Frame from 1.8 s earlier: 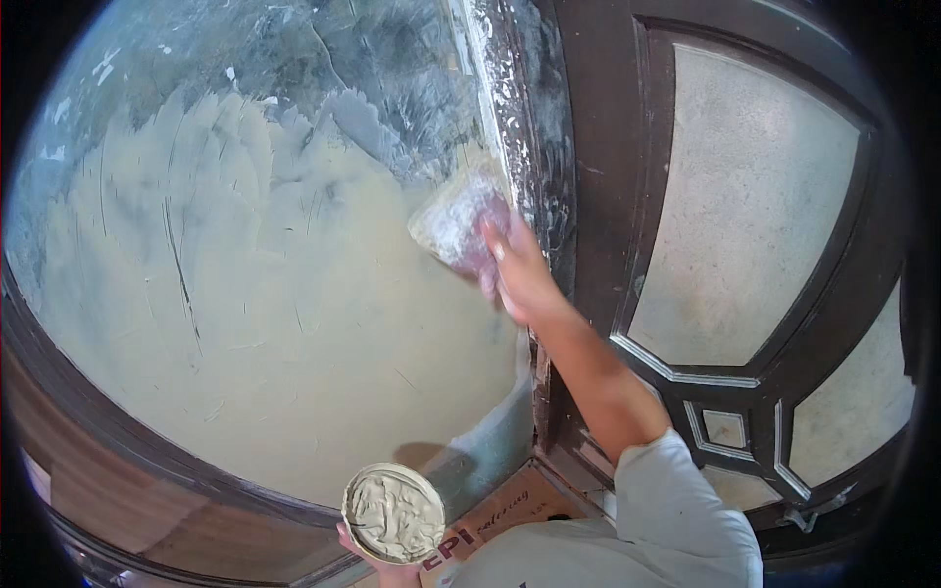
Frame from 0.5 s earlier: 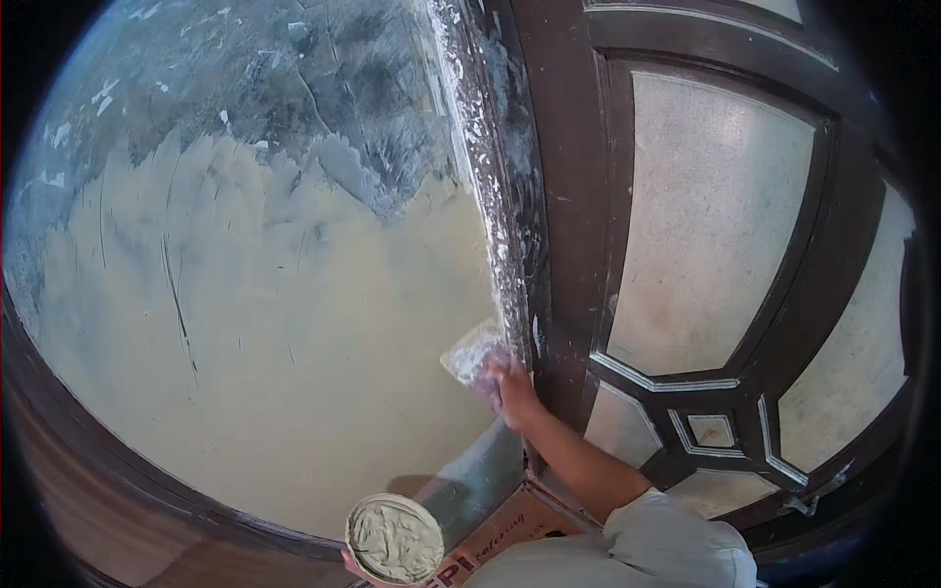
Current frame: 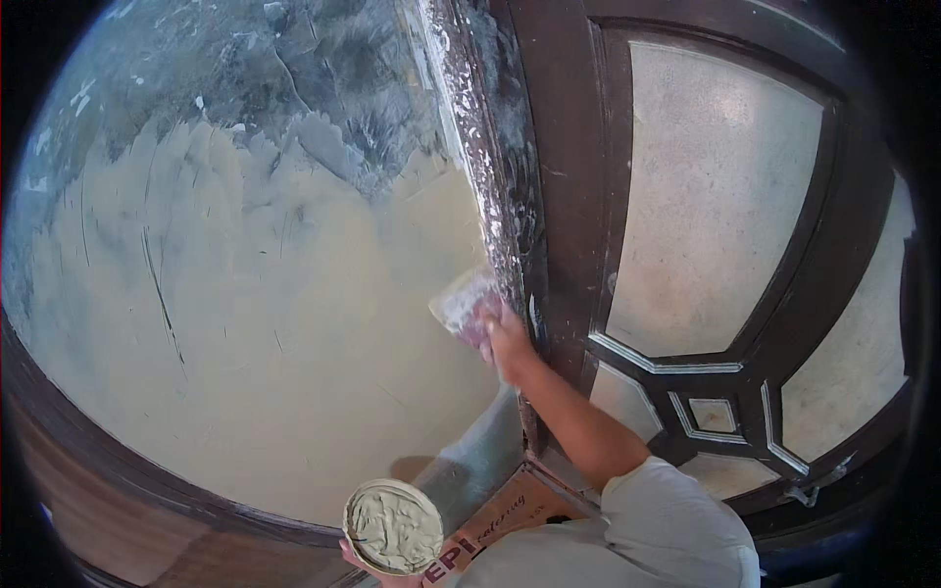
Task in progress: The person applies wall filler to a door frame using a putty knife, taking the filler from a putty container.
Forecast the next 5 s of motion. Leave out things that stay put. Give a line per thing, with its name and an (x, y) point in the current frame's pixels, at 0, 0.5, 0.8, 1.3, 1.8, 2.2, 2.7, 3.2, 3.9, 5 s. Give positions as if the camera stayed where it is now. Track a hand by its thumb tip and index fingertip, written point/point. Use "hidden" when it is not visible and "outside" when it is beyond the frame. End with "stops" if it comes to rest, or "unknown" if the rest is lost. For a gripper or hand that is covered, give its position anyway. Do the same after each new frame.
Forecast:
pink wide putty knife: (468, 307) (434, 228) (457, 311) (468, 321) (471, 350) (351, 242) (375, 453) (348, 450) (290, 436) (435, 473)
round container of beige putty: (393, 528) (405, 525) (396, 536) (385, 549) (391, 545) (404, 538) (350, 570) (317, 585) outside outside
left hand: (342, 542)/(361, 502) (347, 538)/(378, 496) (340, 547)/(369, 503) (332, 559)/(357, 516) (338, 562)/(365, 514) (348, 559)/(375, 510) (308, 586)/(327, 544) outside/(296, 556) outside/(295, 564) outside/(367, 581)
right hand: (483, 312)/(483, 302) (461, 247)/(456, 229) (472, 301)/(470, 280) (487, 315)/(482, 301) (490, 339)/(483, 330) (387, 261)/(375, 250) (392, 456)/(385, 447) (370, 454)/(368, 453) (313, 452)/(312, 449) (443, 467)/(439, 468)

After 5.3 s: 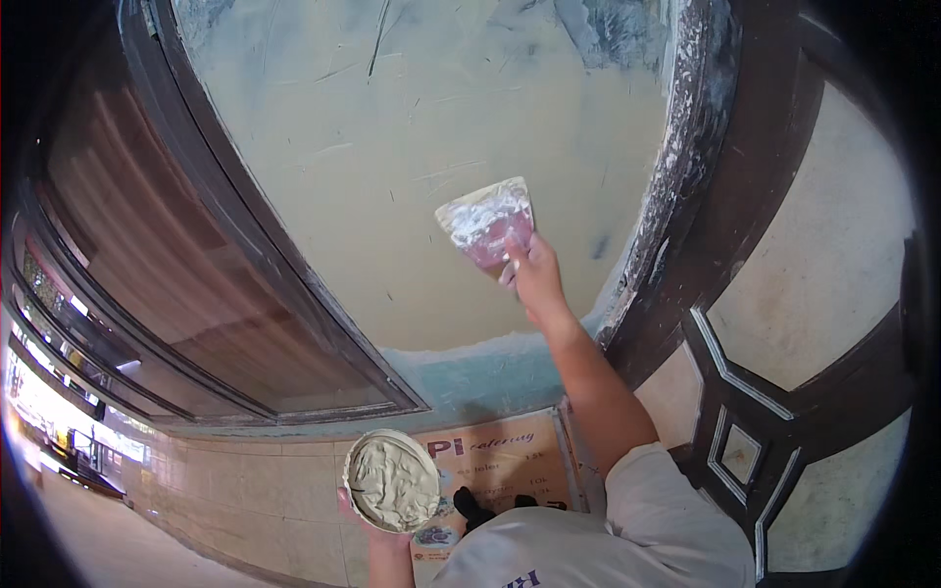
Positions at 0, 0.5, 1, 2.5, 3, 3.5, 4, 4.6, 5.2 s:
pink wide putty knife: (488, 223) (516, 361) (480, 219) (468, 193) (502, 326) (533, 299) (560, 320) (526, 373) (528, 384)
round container of beige putty: (391, 481) (392, 491) (342, 488) (298, 448) (327, 439) (372, 422) (414, 408) (427, 400) (434, 400)
left hand: (333, 490)/(373, 444) (337, 500)/(375, 455) (290, 491)/(331, 447) (254, 440)/(295, 414) (282, 428)/(326, 404) (322, 411)/(367, 384) (364, 396)/(404, 374) (377, 390)/(417, 366) (386, 388)/(428, 364)
right hand: (507, 251)/(500, 250) (529, 362)/(526, 357) (498, 240)/(494, 240) (485, 217)/(482, 214) (515, 336)/(514, 327) (547, 307)/(550, 301) (575, 329)/(577, 324) (541, 374)/(541, 372) (543, 388)/(543, 382)

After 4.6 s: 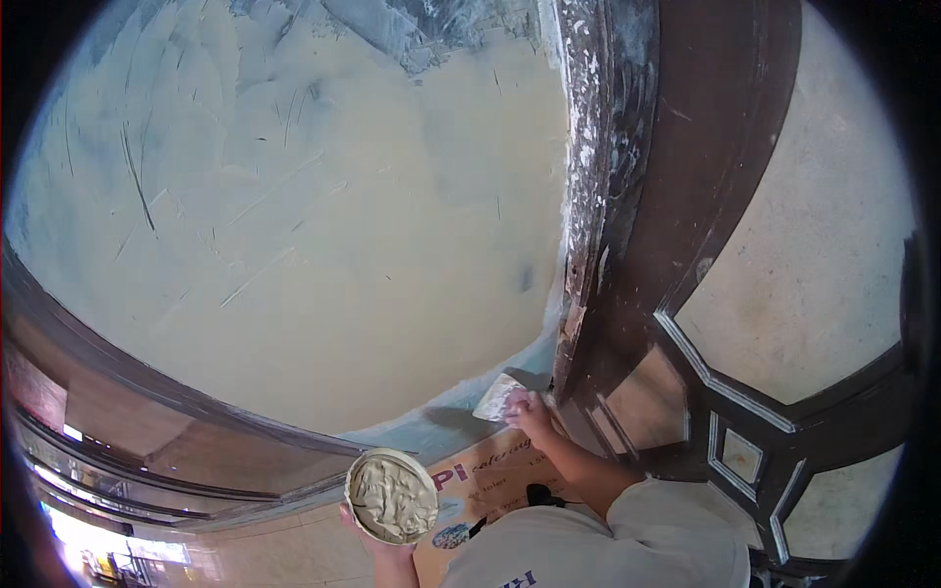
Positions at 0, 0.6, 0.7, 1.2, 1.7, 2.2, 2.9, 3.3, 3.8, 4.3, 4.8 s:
pink wide putty knife: (503, 400) (509, 409) (500, 411) (376, 429) (321, 451) (301, 457) (199, 242) (177, 233) outside (119, 168) (186, 264)
round container of beige putty: (391, 495) (398, 492) (395, 492) (323, 508) (318, 520) (316, 530) (303, 516) stops
left hand: (340, 502)/(373, 462) (348, 497)/(383, 456) (340, 501)/(376, 459) (273, 535)/(304, 460) (283, 552)/(304, 478) (285, 557)/(293, 480) (254, 525)/(288, 467) unknown
right hand: (519, 397)/(519, 393) (526, 409)/(524, 403) (515, 409)/(514, 405) (408, 440)/(399, 428) (353, 479)/(332, 473) (333, 465)/(317, 453) (183, 231)/(215, 140) (166, 188)/(168, 109) unknown

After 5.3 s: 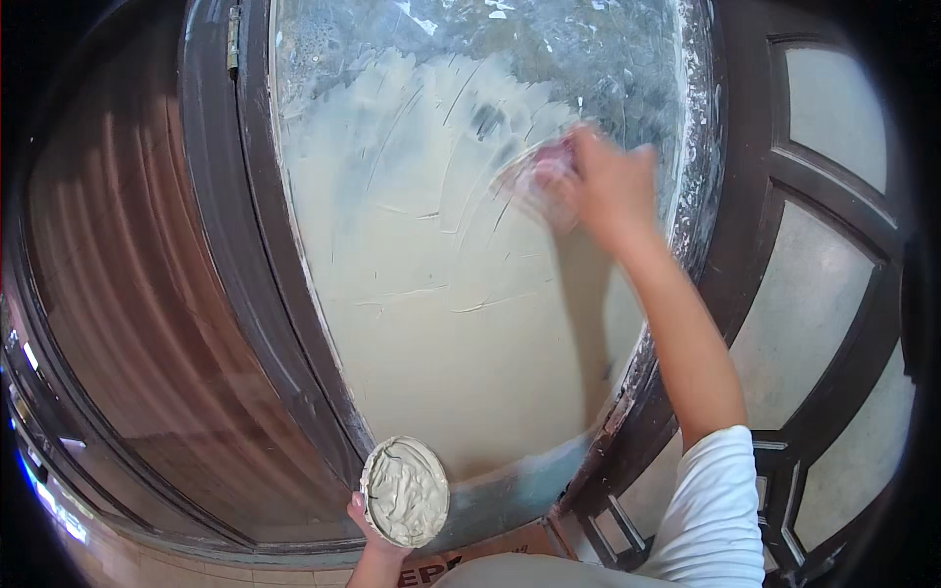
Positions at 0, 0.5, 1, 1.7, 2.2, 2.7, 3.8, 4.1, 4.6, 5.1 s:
pink wide putty knife: (541, 181) (558, 185) (414, 216) (356, 252) (403, 231) (448, 279) (587, 364) (542, 415) (543, 417) (537, 411)
round container of beige putty: (396, 494) (396, 494) (389, 497) (380, 496) (379, 495) (402, 485) (461, 472) (479, 467) (495, 477) (516, 480)
right hand: (536, 191)/(560, 164) (555, 194)/(574, 174) (441, 236)/(434, 211) (396, 233)/(388, 205) (439, 215)/(444, 175) (481, 266)/(487, 225) (599, 350)/(609, 334) (562, 429)/(562, 417) (553, 452)/(554, 442) (548, 454)/(551, 443)

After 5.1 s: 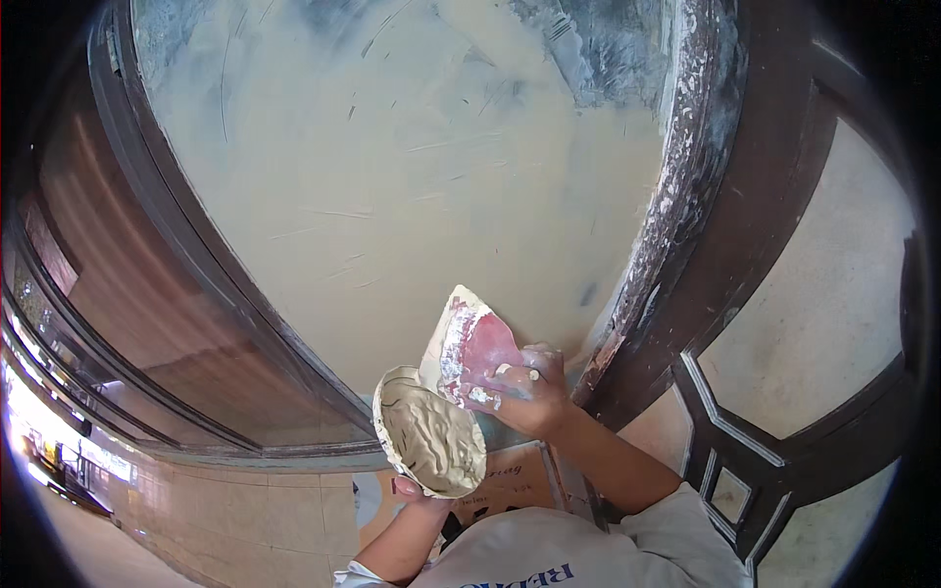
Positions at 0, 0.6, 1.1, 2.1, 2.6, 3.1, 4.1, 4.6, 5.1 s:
pink wide putty knife: (472, 350) (413, 372) (510, 329) (596, 167) (607, 206) (602, 251) (595, 156) (545, 390) (555, 395)
round container of beige putty: (428, 434) (398, 442) (354, 427) (370, 424) (380, 427) hidden hidden (433, 420) hidden
left hand: (393, 486)/(419, 394) (339, 464)/(385, 395) (295, 444)/(340, 387) (309, 437)/(359, 383) (313, 437)/(364, 385) unknown
right hand: (484, 403)/(481, 393) (436, 411)/(423, 402) (526, 324)/(531, 316) (619, 168)/(629, 167) (626, 200)/(629, 193) (617, 253)/(619, 242) (617, 179)/(618, 174) (558, 393)/(556, 390) (540, 389)/(539, 406)

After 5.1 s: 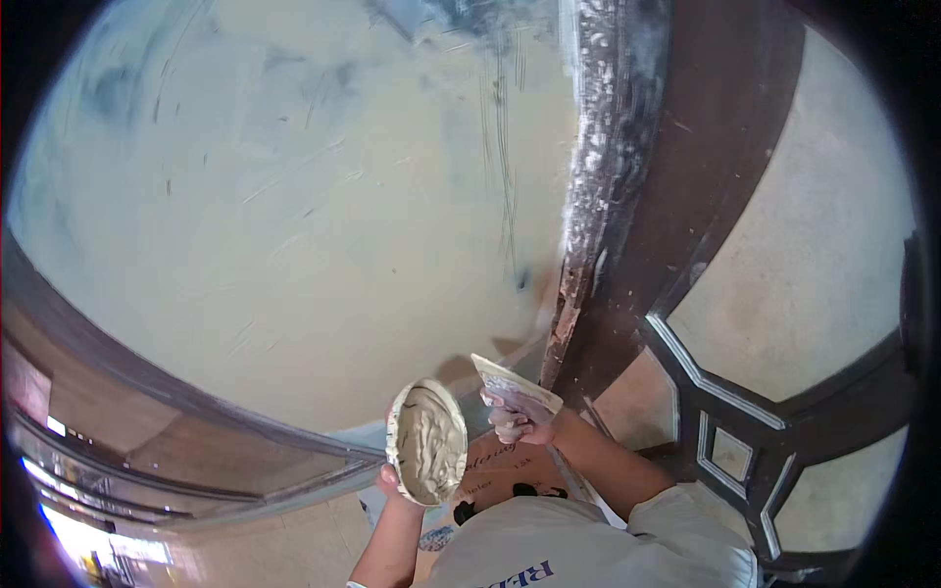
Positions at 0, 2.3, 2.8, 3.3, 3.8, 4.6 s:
pink wide putty knife: (516, 391) (432, 395) (445, 389) (499, 239) (502, 171) (506, 272)
right hand: (499, 388)/(502, 405) (456, 424)/(444, 419) (475, 411)/(471, 403) (533, 241)/(529, 235) (536, 179)/(532, 176) (532, 253)/(526, 252)

